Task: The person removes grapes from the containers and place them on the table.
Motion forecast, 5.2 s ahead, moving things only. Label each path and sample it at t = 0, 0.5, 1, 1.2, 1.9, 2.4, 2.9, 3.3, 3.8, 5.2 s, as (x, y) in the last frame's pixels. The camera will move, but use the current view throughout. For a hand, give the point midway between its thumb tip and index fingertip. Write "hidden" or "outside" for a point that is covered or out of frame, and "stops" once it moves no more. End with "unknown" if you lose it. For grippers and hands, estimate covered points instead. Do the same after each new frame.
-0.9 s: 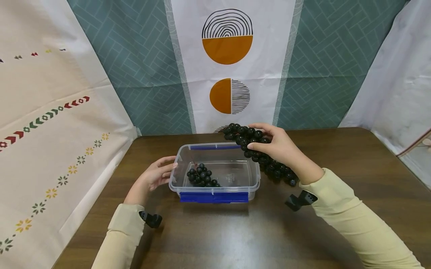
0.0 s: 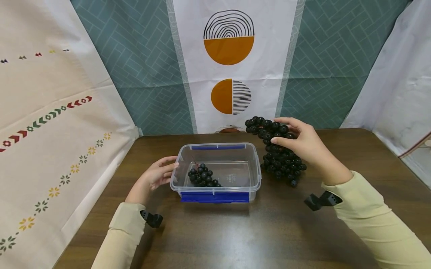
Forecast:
long bunch of glossy black grapes: (271, 133) (281, 130) (293, 130) (297, 132) (310, 137) (318, 141) (324, 148) (326, 154) (327, 159) (329, 169)
right hand: (271, 128) (282, 125) (295, 124) unknown

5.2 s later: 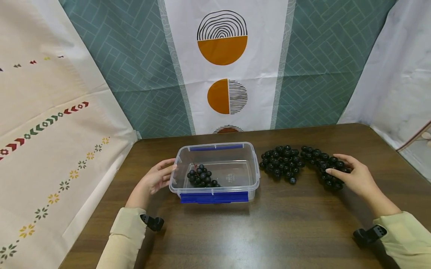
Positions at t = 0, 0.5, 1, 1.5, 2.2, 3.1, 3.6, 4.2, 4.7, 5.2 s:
right hand: (329, 161) (333, 159) (333, 160) (332, 159) (331, 159) (320, 162) (313, 161) (299, 159) (287, 158) (282, 157)

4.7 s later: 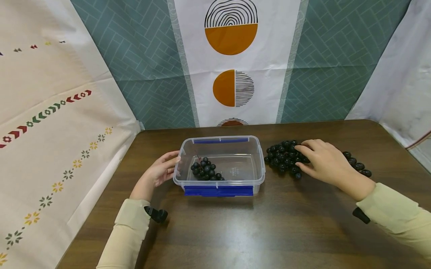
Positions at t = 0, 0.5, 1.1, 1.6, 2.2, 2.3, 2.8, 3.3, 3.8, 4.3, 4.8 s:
right hand: (295, 155) (290, 154) (278, 152) (265, 150) (257, 151) (256, 150) (246, 151) (237, 149) (227, 152) (219, 153) (213, 154)

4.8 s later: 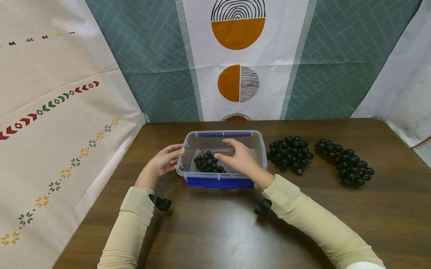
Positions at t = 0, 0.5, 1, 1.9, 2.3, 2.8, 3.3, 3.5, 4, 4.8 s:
right hand: (217, 148) (212, 149) (207, 151) (201, 156) (203, 157) (205, 162) (203, 163) stops

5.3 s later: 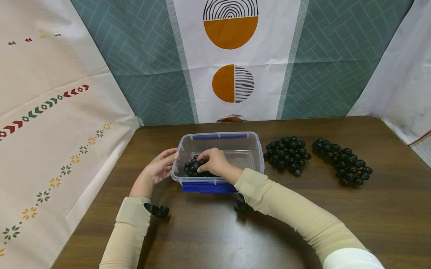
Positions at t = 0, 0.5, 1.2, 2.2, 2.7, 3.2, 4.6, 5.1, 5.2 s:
small bunch of dark grapes with reddish stem: (199, 168) (199, 168) (198, 164) (200, 159) (204, 156) (206, 153) (228, 150) (243, 149) (245, 149)
right hand: (194, 166) (193, 165) (194, 160) (198, 155) (202, 150) (204, 146) (230, 141) (246, 140) (249, 141)

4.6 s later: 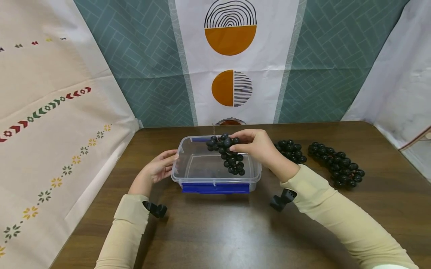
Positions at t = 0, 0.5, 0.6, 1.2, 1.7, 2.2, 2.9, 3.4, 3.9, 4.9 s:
small bunch of dark grapes with reddish stem: (228, 152) (241, 150) (243, 151) (256, 150) (270, 151) (286, 157) (298, 167) (303, 175) (306, 186) (303, 192)
right hand: (229, 143) (245, 142) (247, 143) (262, 140) (276, 143) (292, 150) (305, 160) (311, 168) (309, 175) (301, 180)

